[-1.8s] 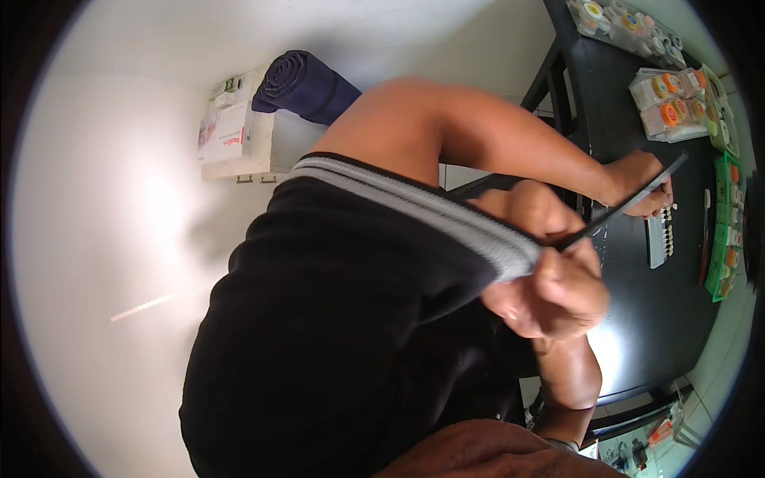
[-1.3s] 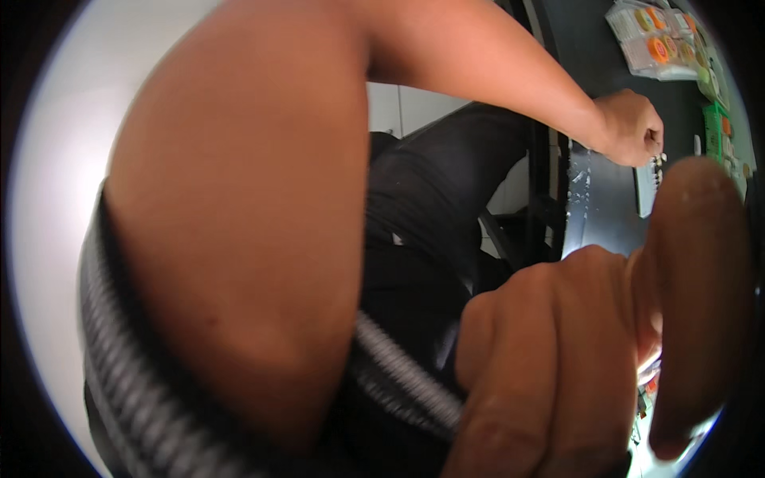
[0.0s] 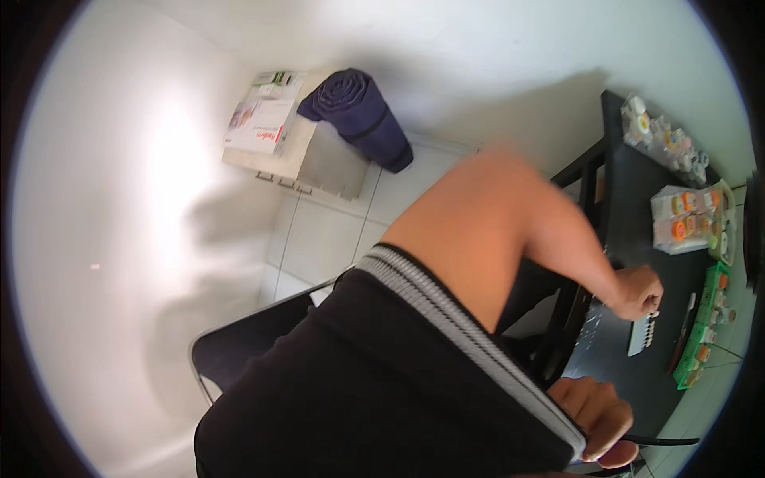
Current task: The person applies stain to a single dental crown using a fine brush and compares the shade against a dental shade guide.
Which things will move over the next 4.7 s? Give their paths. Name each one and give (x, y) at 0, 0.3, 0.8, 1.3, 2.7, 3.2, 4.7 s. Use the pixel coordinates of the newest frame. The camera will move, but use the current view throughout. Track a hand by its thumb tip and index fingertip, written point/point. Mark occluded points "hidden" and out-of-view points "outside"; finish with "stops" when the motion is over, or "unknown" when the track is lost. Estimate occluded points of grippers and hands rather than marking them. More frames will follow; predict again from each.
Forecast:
fine black-handled brush: (651, 441) (659, 398) (661, 367) (653, 374) (658, 367) (658, 365) (672, 339)
tooth shade tab: hidden hidden (640, 299) (636, 302) (640, 302) (638, 303) (651, 326)
left hand: (645, 306)/(645, 308) (652, 309)/(655, 307) (644, 302)/(642, 305) (637, 302)/(638, 303) (641, 306)/(642, 305) (637, 305)/(640, 305) (626, 327)/(663, 292)
right hand: (639, 451)/(579, 457) (664, 391)/(620, 367) (673, 345)/(673, 334) (654, 334)/(657, 338) (657, 333)/(658, 336) (658, 334)/(659, 336) (663, 327)/(666, 325)

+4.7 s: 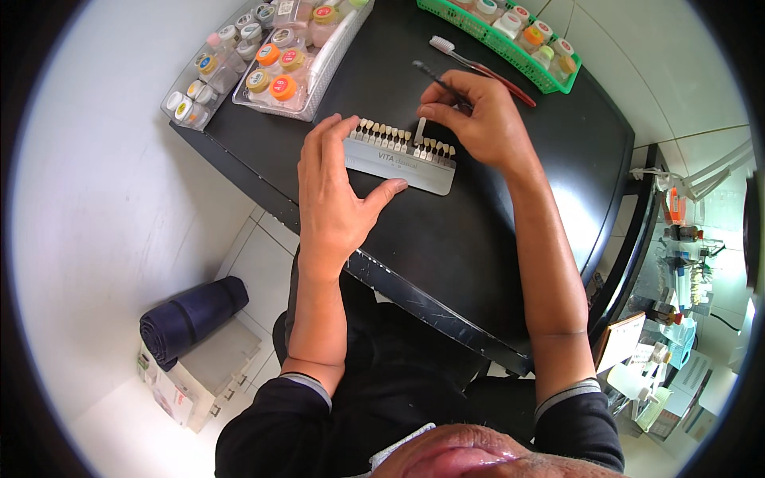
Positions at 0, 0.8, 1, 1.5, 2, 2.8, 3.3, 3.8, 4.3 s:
fine black-handled brush: (454, 93) (422, 105) (420, 108) (424, 102) (416, 116) (425, 89) (417, 81) (437, 71) (438, 67)
tooth shade tab: (420, 130) (414, 138) (415, 140) (414, 139) (413, 139) (411, 145) hidden hidden hidden
right hand: (425, 111)/(429, 101) (423, 121)/(418, 109) (425, 119)/(419, 107) (437, 115)/(429, 109) (426, 125)/(424, 119) (426, 112)/(426, 107) (421, 91)/(427, 88) (431, 81)/(439, 86) (429, 80)/(437, 83)

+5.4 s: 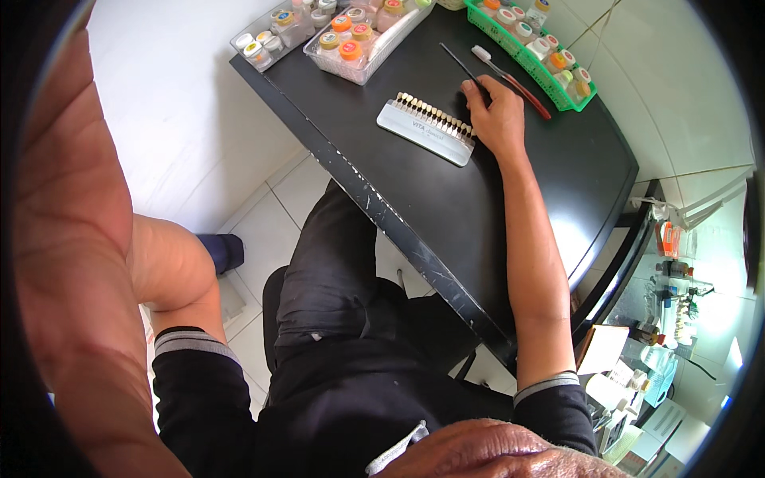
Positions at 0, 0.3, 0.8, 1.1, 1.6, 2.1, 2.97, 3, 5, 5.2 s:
fine black-handled brush: (471, 75) (471, 77) (477, 79) (493, 84) (467, 106) (465, 100) (466, 95) (466, 95) hidden (466, 94)
left hand: (141, 135)/(135, 111) (154, 97)/(146, 72) (378, 83)/(354, 51) (405, 130)/(374, 96) (414, 150)/(385, 103) stops
right hand: (465, 85)/(470, 89) (466, 87)/(471, 90) (476, 91)/(479, 100) (482, 98)/(479, 107) (458, 116)/(459, 117) (452, 112)/(457, 121) stops

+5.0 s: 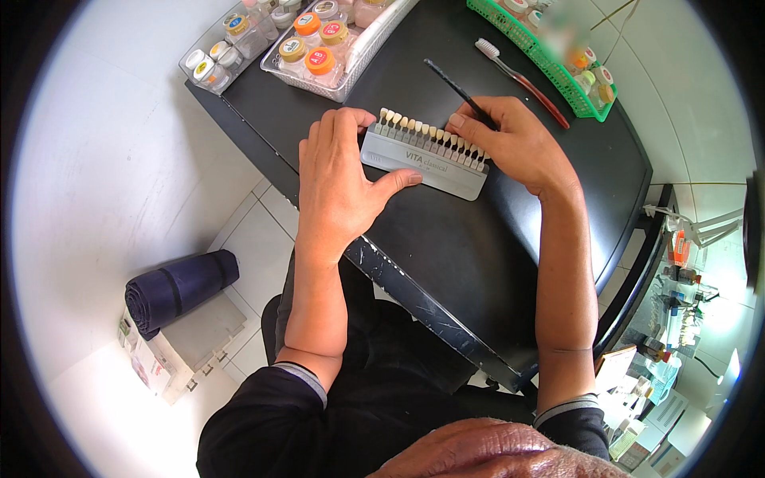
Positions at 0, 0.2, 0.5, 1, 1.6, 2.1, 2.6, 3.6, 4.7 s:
fine black-handled brush: hidden (471, 103) (468, 103) (464, 109) (461, 108) (460, 107) (482, 83) (472, 145) (486, 183)
tooth shade tab: (445, 142) (445, 142) (445, 142) (444, 142) (443, 142) (444, 141) (452, 130) (390, 154) (387, 143)

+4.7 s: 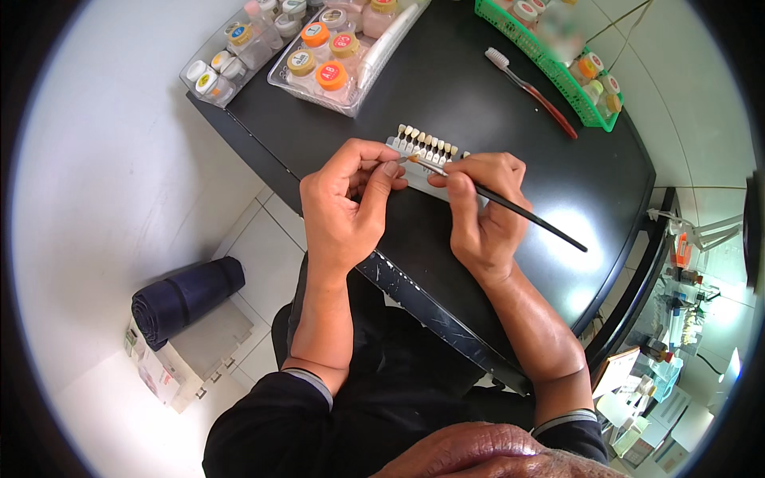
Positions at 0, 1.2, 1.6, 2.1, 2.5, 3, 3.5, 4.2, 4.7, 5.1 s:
fine black-handled brush: (500, 201) (507, 191) (499, 190) (502, 198) (494, 200) (505, 198) (526, 183) (517, 178) (516, 186) (522, 183)
left hand: (392, 159)/(393, 157) (393, 159)/(394, 158) (395, 161)/(397, 157) (396, 165)/(398, 160) (398, 164)/(396, 160) (397, 165)/(396, 161) (391, 164)/(393, 153) (398, 171)/(396, 170) stops
right hand: (450, 169)/(452, 172) (454, 165)/(456, 170) (449, 165)/(453, 168) (445, 168)/(449, 168) (440, 171)/(444, 172) (448, 168)/(450, 170) (474, 159)/(470, 168) (459, 160)/(461, 165) stops

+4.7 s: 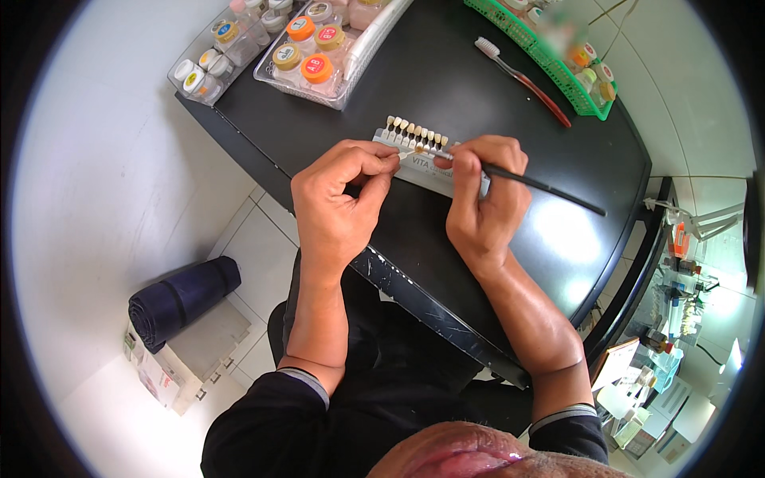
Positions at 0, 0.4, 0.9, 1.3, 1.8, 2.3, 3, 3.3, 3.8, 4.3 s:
fine black-handled brush: (509, 176) (515, 172) (508, 175) (516, 176) (514, 175) (485, 193) (482, 187) (503, 177) (495, 189) (484, 195)
tooth shade tab: (402, 155) (402, 156) (402, 155) (400, 153) (386, 156) stops
left hand: (388, 164)/(386, 164) (385, 165)/(389, 165) (389, 165)/(387, 164) (386, 163)/(386, 160) (383, 157)/(383, 152) (381, 157)/(370, 148) stops
right hand: (448, 150)/(452, 155) (450, 149)/(454, 153) (445, 152)/(449, 156) (457, 148)/(457, 155) (458, 147)/(457, 154) (432, 159)/(435, 156) (425, 159)/(432, 156) (435, 151)/(442, 149) (434, 156)/(441, 151) (421, 162)/(431, 158)

